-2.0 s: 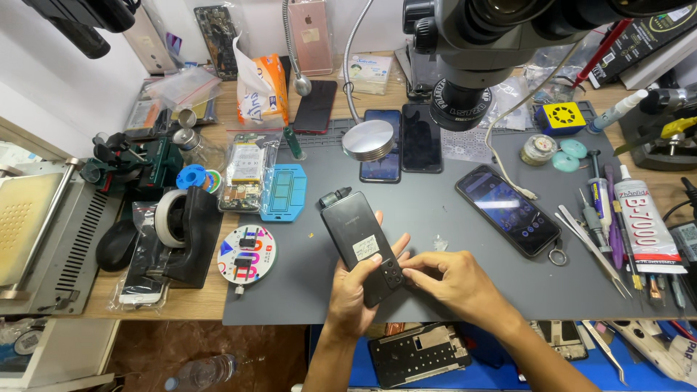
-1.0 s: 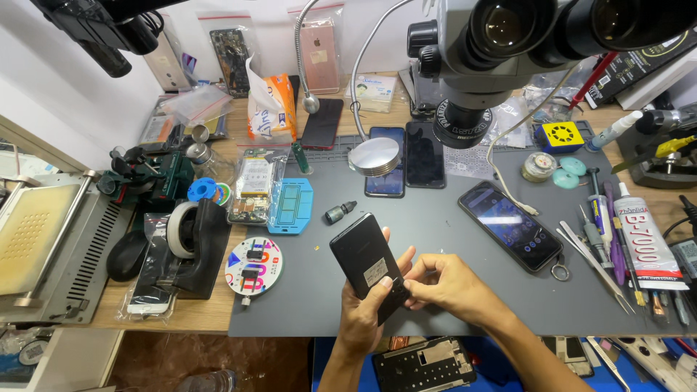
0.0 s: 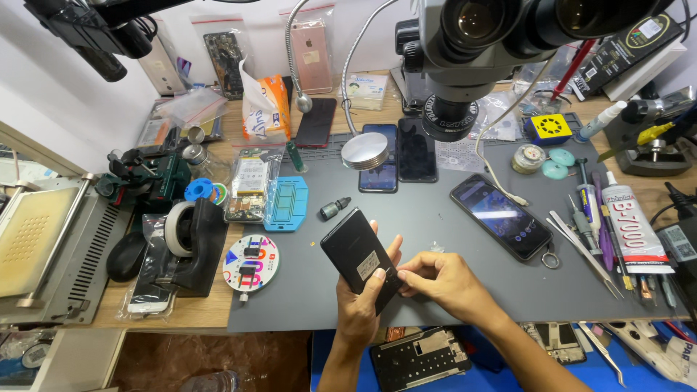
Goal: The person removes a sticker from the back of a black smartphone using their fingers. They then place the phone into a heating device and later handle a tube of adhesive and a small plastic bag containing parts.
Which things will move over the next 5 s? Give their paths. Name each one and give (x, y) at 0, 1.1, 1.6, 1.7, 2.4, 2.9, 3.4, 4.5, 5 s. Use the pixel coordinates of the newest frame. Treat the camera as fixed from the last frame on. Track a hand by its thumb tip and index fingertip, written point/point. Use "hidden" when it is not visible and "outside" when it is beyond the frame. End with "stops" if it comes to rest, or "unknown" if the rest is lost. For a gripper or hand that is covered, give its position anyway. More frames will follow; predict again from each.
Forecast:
black smartphone with white label: (360, 259) (360, 254) (346, 251) (347, 251) (365, 259) (386, 278) (409, 287) (361, 249) (360, 251)
left hand: (384, 272)/(365, 227) (383, 260)/(382, 231) (359, 251)/(349, 222) (362, 251)/(355, 223) (342, 245)/(387, 240) (360, 247)/(413, 256) (352, 248)/(408, 277) (371, 254)/(355, 225) (371, 257)/(356, 227)
right hand: (399, 275)/(398, 280) (408, 275)/(410, 279) (459, 244)/(460, 249) (456, 238)/(459, 244) (467, 272)/(459, 256) (460, 265)/(457, 255) (431, 245)/(427, 254) (402, 284)/(400, 271) (399, 280)/(399, 273)

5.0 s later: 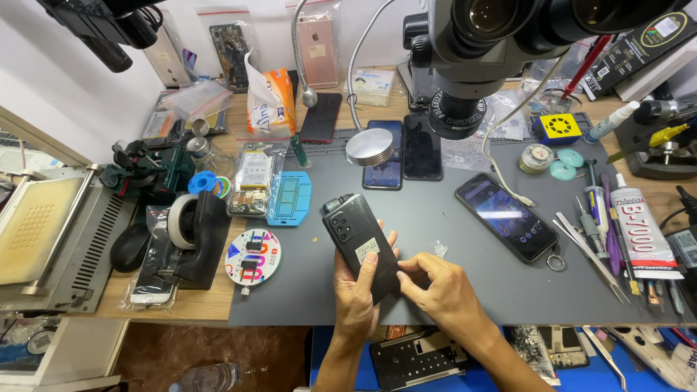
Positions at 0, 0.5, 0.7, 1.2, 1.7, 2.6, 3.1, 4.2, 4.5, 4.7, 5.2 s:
black smartphone with white label: (363, 248) (364, 249) (366, 251) (374, 257) (384, 261) (385, 262) (376, 256) (331, 264) (330, 267) (329, 272) (316, 294)
left hand: (374, 254)/(359, 224) (370, 253)/(357, 223) (371, 254)/(362, 224) (377, 259)/(374, 230) (376, 257)/(387, 238) (372, 252)/(388, 238) (350, 247)/(388, 233) (314, 266)/(336, 239) (317, 269)/(331, 248) (319, 274)/(280, 238) (306, 334)/(262, 278)
right hand: (401, 278)/(401, 271) (444, 256)/(438, 274) (434, 256)/(453, 282) (435, 238)/(419, 224) (432, 251)/(430, 253) (441, 244)/(431, 238) (433, 247)/(443, 275) (375, 261)/(368, 257) (374, 287)/(365, 264) (363, 293)/(350, 272) (336, 259)/(337, 287)

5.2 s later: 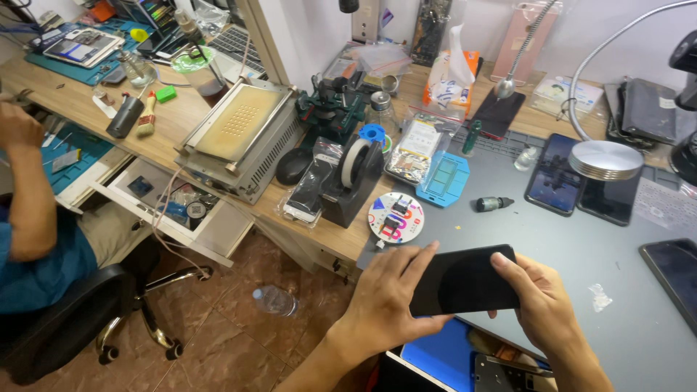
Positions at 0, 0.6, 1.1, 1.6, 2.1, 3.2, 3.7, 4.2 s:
black smartphone with white label: (465, 281) (218, 177) (221, 177) (237, 108) (254, 107) (245, 104) (243, 116) (243, 116)
left hand: (451, 313)/(435, 244) (236, 190)/(216, 186) (244, 190)/(219, 187) (253, 127)/(208, 114) (262, 124)/(228, 109) (253, 118)/(222, 107) (235, 112)/(222, 98) (484, 245)/(492, 229)
right hand: (496, 257)/(482, 284) (429, 256)/(416, 250) (401, 274)/(390, 265) (331, 278)/(327, 272) (258, 159)/(248, 141) (286, 137)/(265, 112) (325, 192)/(294, 183) unknown

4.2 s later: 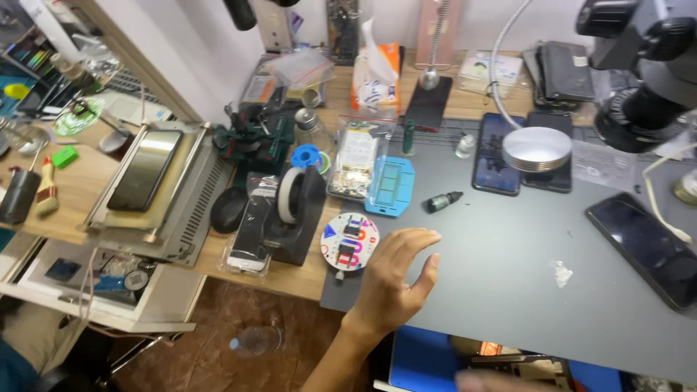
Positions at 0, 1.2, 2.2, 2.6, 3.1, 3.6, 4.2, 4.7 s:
crumpled clear sticker film: (562, 273) (552, 275) hidden hidden hidden hidden (394, 227) hidden
left hand: (431, 256)/(435, 239) (463, 270)/(469, 247) (543, 258)/(542, 260) (471, 233)/(469, 228) (424, 231)/(417, 213) (418, 233)/(413, 214) (401, 228)/(395, 209) (408, 230)/(404, 211)

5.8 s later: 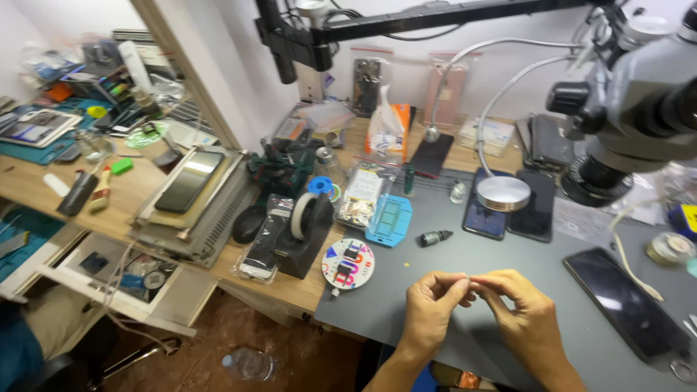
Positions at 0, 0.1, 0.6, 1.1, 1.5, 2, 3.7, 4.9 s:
crumpled clear sticker film: (470, 283) (473, 283) (545, 306) (566, 317) (577, 370) hidden hidden hidden
left hand: (464, 280)/(465, 278) (470, 285)/(472, 281) (404, 267)/(404, 258) (396, 262)/(393, 268) (464, 319)/(465, 320) outside unknown
right hand: (476, 289)/(471, 281) (483, 298)/(474, 282) (549, 315)/(553, 316) (572, 330)/(571, 323) (583, 382)/(581, 378) outside (584, 343)/(599, 371) outside

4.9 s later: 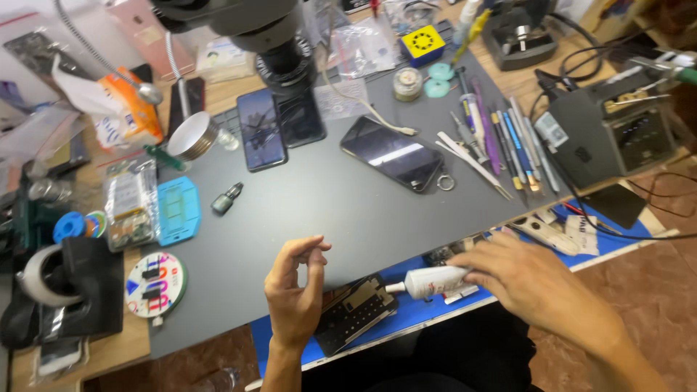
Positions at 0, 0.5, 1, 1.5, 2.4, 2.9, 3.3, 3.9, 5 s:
white B-7000 adhesive tube: (441, 281) (466, 273) (516, 253) (516, 253) (514, 296) (528, 290) (587, 263) (613, 287) (561, 269)
blue-lined drawer: (446, 285) (446, 285) (446, 285) (457, 303) (472, 305) stops
worn black and silver adhesive tube: (449, 265) (449, 265) (449, 265) (449, 265) (449, 265) (479, 284) (506, 300) (507, 314) (493, 261)
white phone back cover: (544, 233) (544, 233) (544, 233) (544, 233) (544, 233) (544, 233) hidden hidden (527, 175)
left hand: (321, 254)/(326, 243) (366, 334)/(346, 300) (374, 330)/(363, 291) (381, 332)/(375, 289) (388, 331)/(379, 289) (433, 320)/(438, 297) (531, 313)/(524, 262) (539, 322)/(552, 261) (531, 314)/(557, 276)
right hand: (469, 277)/(456, 263) (500, 273)/(486, 256) (497, 275)/(499, 259) (453, 336)/(464, 333) (487, 298)/(506, 264) (490, 295)/(507, 249) (529, 266)/(563, 225) (548, 300)/(557, 257) (531, 188)/(542, 162)

